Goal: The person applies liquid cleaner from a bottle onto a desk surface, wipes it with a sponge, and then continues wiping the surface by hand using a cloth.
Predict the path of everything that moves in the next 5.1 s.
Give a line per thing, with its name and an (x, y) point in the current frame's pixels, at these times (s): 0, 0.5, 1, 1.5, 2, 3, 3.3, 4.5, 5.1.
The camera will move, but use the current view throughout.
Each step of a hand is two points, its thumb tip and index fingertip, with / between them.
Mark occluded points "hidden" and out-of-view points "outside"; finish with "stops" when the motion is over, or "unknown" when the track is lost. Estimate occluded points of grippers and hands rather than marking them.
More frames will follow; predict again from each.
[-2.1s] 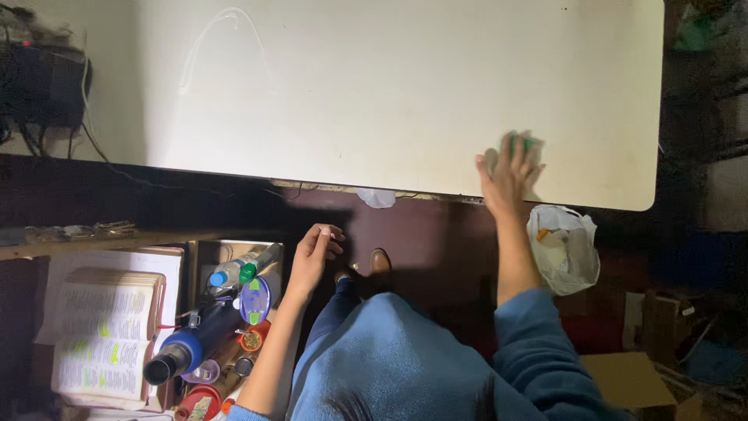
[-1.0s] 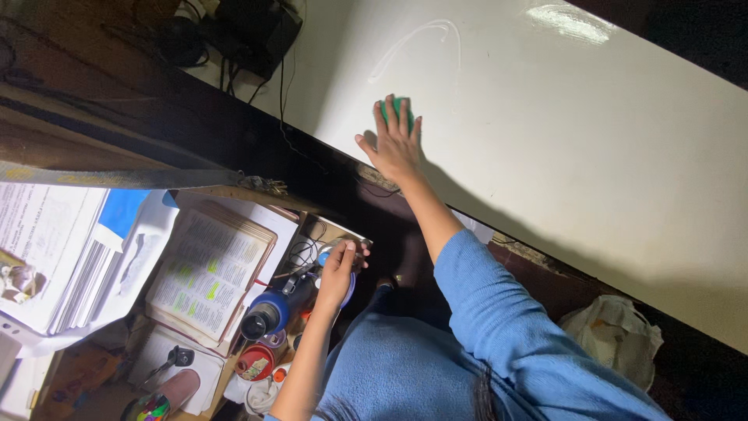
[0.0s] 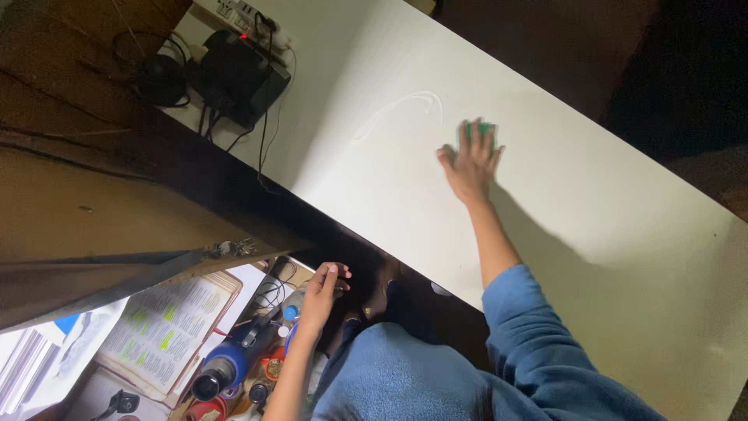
green sponge: (479, 134) (421, 132) (538, 104) (469, 159) (490, 111) (494, 71) (387, 44) (433, 44) (422, 22)
left hand: (333, 265)/(347, 269) (336, 261)/(350, 266) (332, 253)/(344, 260) (339, 243)/(350, 251) (338, 248)/(348, 254) (322, 256)/(335, 262) (317, 272)/(331, 274) (321, 262)/(334, 265) (316, 263)/(329, 266)
right hand: (436, 151)/(461, 123) (387, 155)/(407, 123) (492, 106)/(527, 87) (426, 178)/(450, 144) (451, 134)/(468, 102) (456, 81)/(486, 57) (356, 76)/(367, 40) (404, 71)/(412, 39) (395, 46)/(405, 17)

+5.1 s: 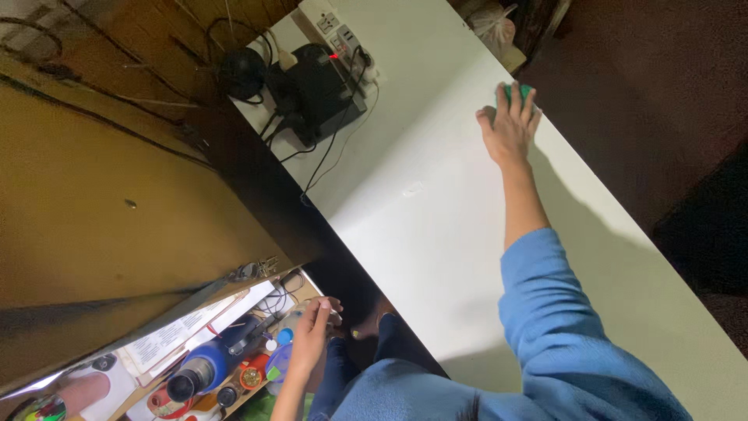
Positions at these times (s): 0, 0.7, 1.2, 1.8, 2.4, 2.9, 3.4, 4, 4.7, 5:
green sponge: (517, 97) (468, 86) (469, 131) (499, 166) (515, 227) (452, 285) (415, 249) (566, 320) outside outside
left hand: (327, 301)/(339, 308) (326, 301)/(339, 306) (330, 298)/(342, 303) (331, 300)/(345, 305) (336, 304)/(348, 309) (343, 305)/(355, 312) (349, 318)/(359, 325) (341, 337)/(351, 344) (362, 355)/(368, 364) (344, 350)/(352, 359)
right hand: (480, 111)/(500, 85) (439, 113)/(448, 86) (443, 157)/(443, 129) (465, 192)/(469, 161) (486, 252)/(486, 221) (434, 316)/(434, 280) (390, 279)/(397, 245) (526, 311)/(556, 300) outside (533, 417)/(566, 419)

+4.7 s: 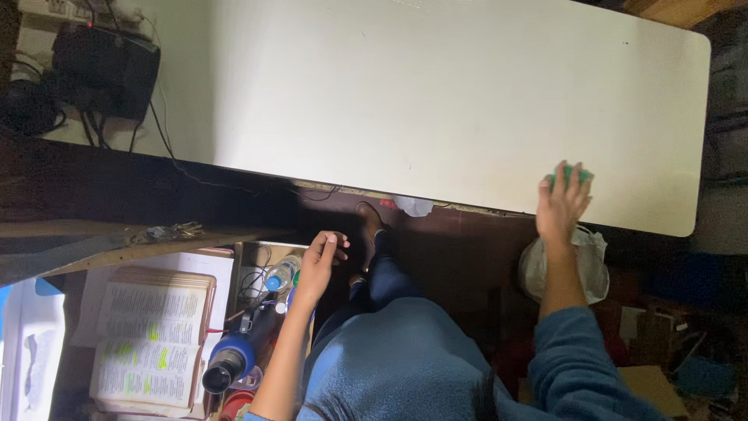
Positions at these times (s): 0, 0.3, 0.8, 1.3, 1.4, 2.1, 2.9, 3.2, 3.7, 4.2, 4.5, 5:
green sponge: (569, 180) (517, 166) (388, 147) (518, 123) (414, 110) (542, 110) (460, 53) (537, 49) outside (576, 35) (449, 1) outside
left hand: (332, 235)/(345, 239) (319, 246)/(333, 248) (315, 244)/(330, 247) (305, 235)/(319, 237) (308, 233)/(322, 236) (305, 224)/(319, 226) (300, 198)/(314, 202) (304, 186)/(317, 194) (312, 189)/(323, 199) (324, 172)/(334, 182) (321, 177)/(334, 187) (340, 168)/(350, 178)
right hand: (541, 175)/(559, 159) (482, 167)/(505, 150) (357, 168)/(373, 139) (484, 123)/(510, 110) (377, 134)/(396, 103) (501, 104)/(529, 90) (420, 75)/(441, 43) (494, 50)/(523, 36) (289, 22)/outside (545, 29)/(576, 20) (413, 16)/outside (371, 11)/outside

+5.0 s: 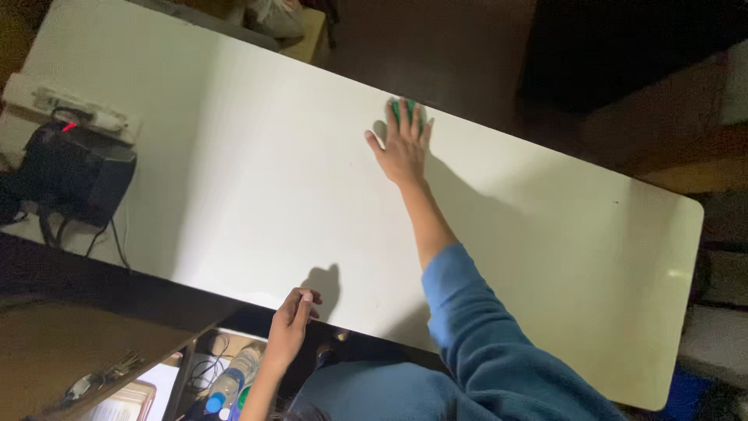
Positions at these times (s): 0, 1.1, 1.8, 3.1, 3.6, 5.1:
green sponge: (404, 112) (375, 177) (578, 250) (569, 178) (671, 213) (499, 243)
left hand: (308, 295)/(319, 301) (332, 340)/(340, 345) (410, 330)/(409, 338) (485, 328)/(483, 335) (487, 331)/(484, 338) (456, 380)/(453, 383)
right hand: (369, 131)/(392, 100) (348, 204)/(361, 169) (531, 247)/(566, 232) (532, 192)/(555, 166) (642, 209)/(657, 193) (464, 269)/(482, 236)

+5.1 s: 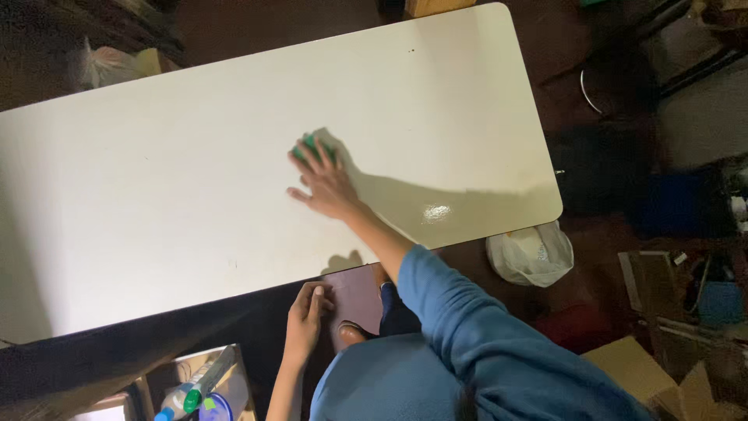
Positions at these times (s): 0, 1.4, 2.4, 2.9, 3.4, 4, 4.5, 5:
green sponge: (312, 151) (474, 128) (499, 37) (520, 121) (439, 178) (538, 185) (357, 218) (386, 203)
left hand: (320, 289)/(332, 293) (328, 316)/(339, 318) (346, 253)/(356, 257) (392, 280)/(398, 283) (361, 357)/(373, 357) (361, 354)/(373, 350) (326, 380)/(339, 375) (301, 399)/(315, 392)
right hand: (292, 191)/(294, 153) (433, 146)/(453, 115) (454, 49)/(486, 21) (475, 131)/(505, 103) (398, 196)/(425, 163) (504, 189)/(522, 163) (320, 249)/(337, 211) (351, 225)/(368, 190)

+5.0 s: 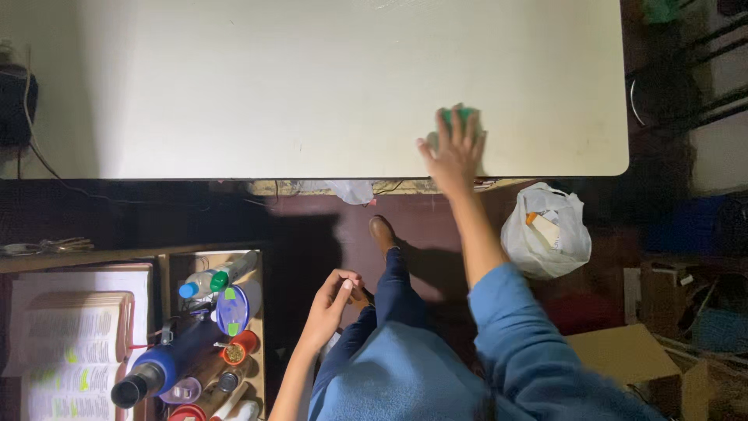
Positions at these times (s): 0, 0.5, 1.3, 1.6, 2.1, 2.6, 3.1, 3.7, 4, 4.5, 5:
green sponge: (459, 122) (380, 97) (466, 76) (351, 58) (299, 117) (278, 19) (260, 146) (223, 121) (328, 104) (444, 134) (194, 148)
left hand: (349, 282)/(360, 283) (305, 279)/(319, 277) (301, 290)/(315, 287) (301, 280)/(315, 278) (303, 262)/(316, 260) (286, 283)/(302, 277) (299, 274)/(310, 266) (296, 287)/(307, 279) (286, 281)/(300, 276) (230, 307)/(245, 302) (208, 282)/(221, 279)
right hand: (420, 137)/(442, 108) (340, 120)/(363, 85) (418, 88)/(449, 62) (311, 91)/(333, 50) (284, 166)/(280, 118) (261, 59)/(263, 23) (265, 180)/(243, 157) (217, 161)/(205, 126) (306, 137)/(310, 104) (406, 131)/(441, 115) (162, 187)/(178, 145)

